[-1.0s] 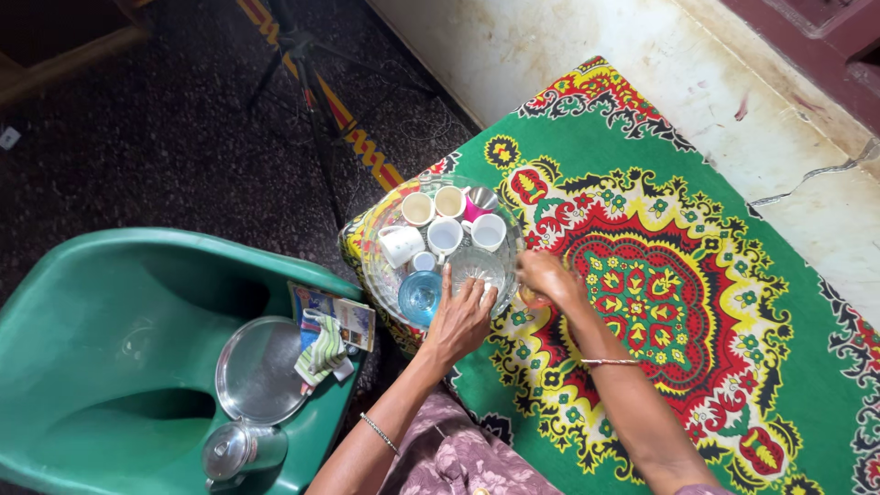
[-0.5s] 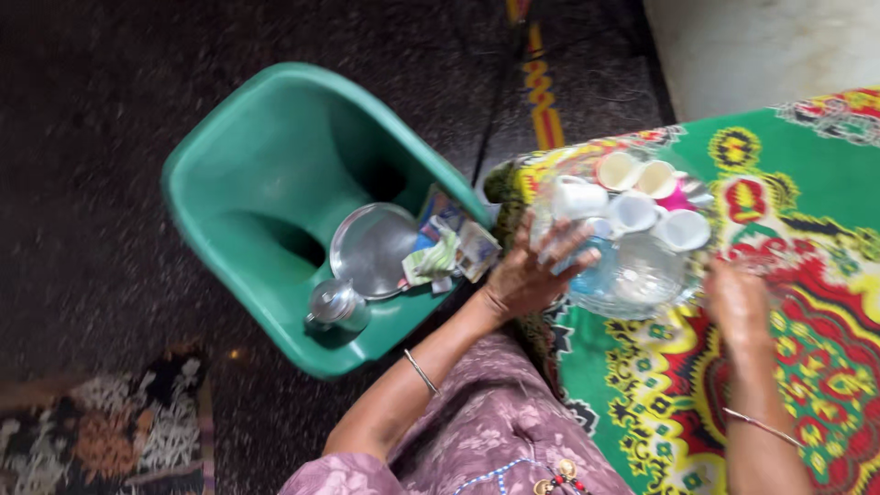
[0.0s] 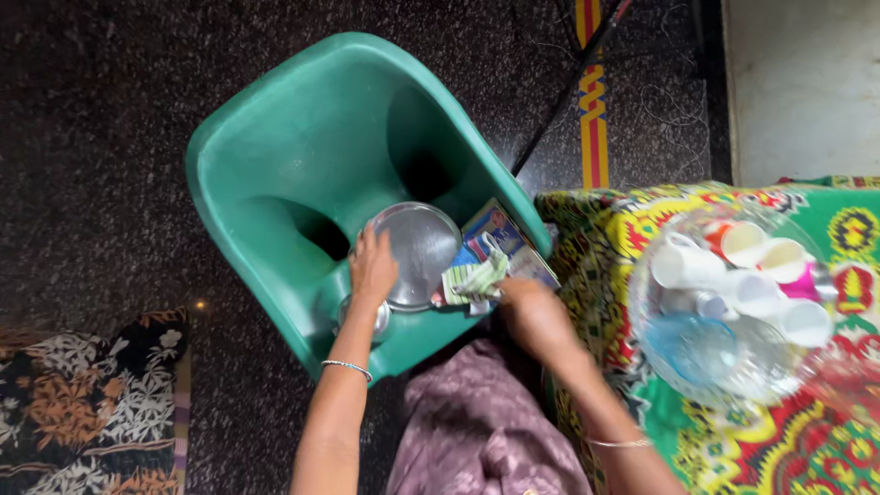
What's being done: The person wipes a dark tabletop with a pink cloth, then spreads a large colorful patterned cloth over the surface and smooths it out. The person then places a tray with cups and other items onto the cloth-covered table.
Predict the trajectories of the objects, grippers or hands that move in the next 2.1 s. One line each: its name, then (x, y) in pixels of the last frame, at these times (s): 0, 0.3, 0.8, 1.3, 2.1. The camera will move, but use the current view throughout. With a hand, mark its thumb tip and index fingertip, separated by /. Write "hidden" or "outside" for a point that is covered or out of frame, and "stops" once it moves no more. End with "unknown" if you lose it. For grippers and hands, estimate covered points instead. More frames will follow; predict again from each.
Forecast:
round steel plate: (413, 256) (405, 250) (401, 245) (374, 196) (466, 224)
left hand: (390, 258)/(385, 232) (358, 268)/(346, 260) (349, 246)/(337, 243) (333, 209)/(328, 204) (392, 187)/(377, 184)
right hand: (517, 312)/(503, 287) (445, 291)/(430, 274) (419, 283)/(403, 260) (352, 304)/(318, 285) (509, 322)/(526, 310)

